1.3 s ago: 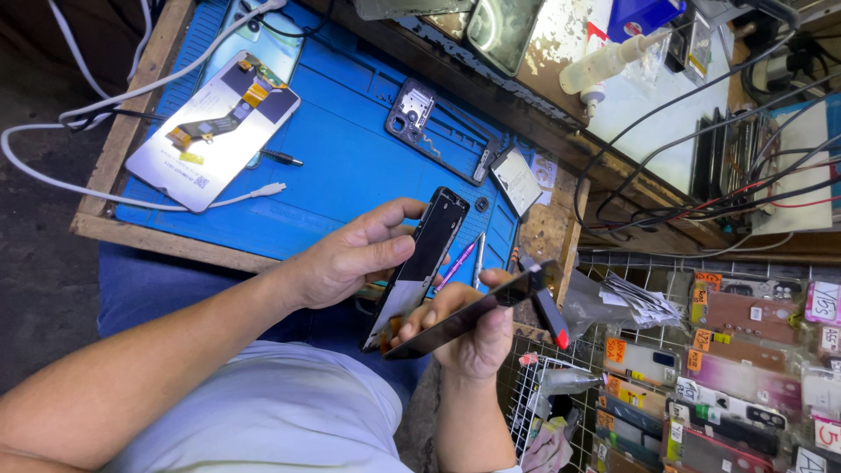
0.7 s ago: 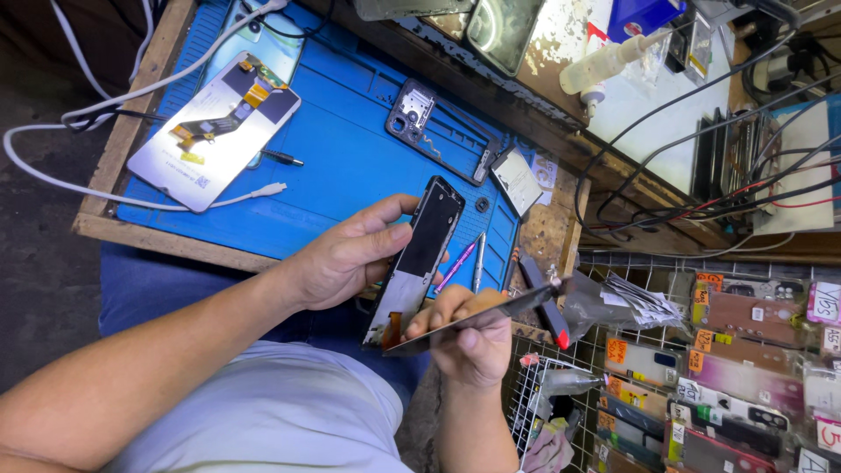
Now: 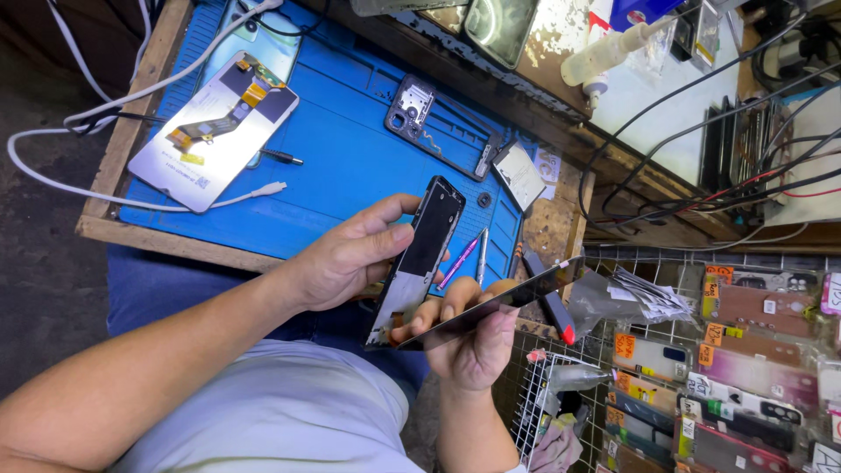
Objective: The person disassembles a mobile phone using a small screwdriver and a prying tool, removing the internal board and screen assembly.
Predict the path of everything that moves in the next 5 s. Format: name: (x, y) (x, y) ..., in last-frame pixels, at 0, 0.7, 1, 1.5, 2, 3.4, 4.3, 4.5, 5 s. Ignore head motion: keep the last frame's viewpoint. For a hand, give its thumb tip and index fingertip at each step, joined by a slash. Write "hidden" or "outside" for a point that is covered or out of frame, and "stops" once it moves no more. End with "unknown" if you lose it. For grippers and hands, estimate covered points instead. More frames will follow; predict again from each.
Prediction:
phone chassis with circuit board: (417, 260) (417, 261) (418, 259) (420, 263) (423, 265) (418, 266) (397, 261) (400, 243) (392, 245)
black phone screen panel: (489, 306) (487, 309) (490, 324) (479, 332) (459, 318) (427, 266) (403, 262) (405, 244) hidden
left hand: (411, 227)/(443, 212) (414, 227)/(443, 214) (413, 223)/(445, 208) (414, 237)/(445, 211) (416, 247)/(449, 214) (393, 305)/(430, 255) (411, 274)/(424, 210) (413, 251)/(403, 189) (375, 213)/(373, 167)
right hand: (502, 320)/(483, 300) (494, 324)/(491, 289) (488, 342)/(495, 308) (478, 344)/(480, 311) (452, 337)/(466, 294) (381, 317)/(455, 244) (381, 319)/(408, 258) (379, 327)/(401, 258) (466, 275)/(396, 244)

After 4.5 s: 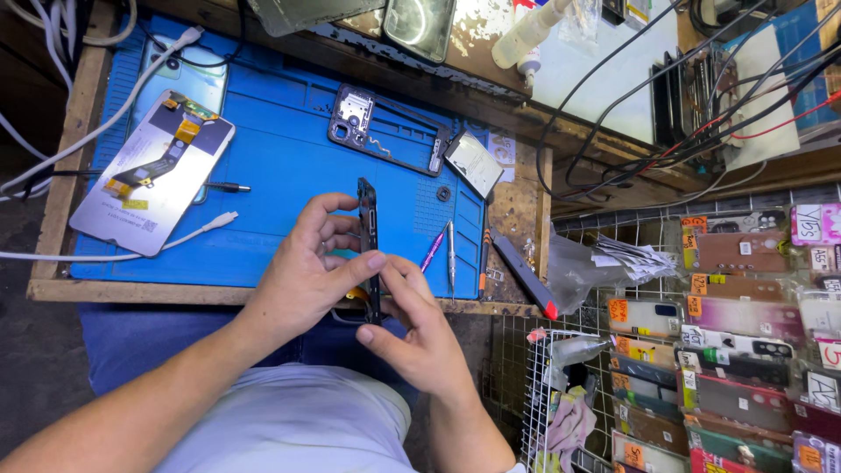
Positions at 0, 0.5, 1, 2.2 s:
phone chassis with circuit board: (369, 250) (362, 253) (354, 234) (347, 253)
left hand: (382, 256)/(364, 197) (338, 225)/(330, 180) (308, 272)/(277, 206) (191, 332)/(176, 306)
right hand: (363, 336)/(376, 264) (440, 270)/(368, 252) (411, 271)/(403, 246) (410, 290)/(400, 260)

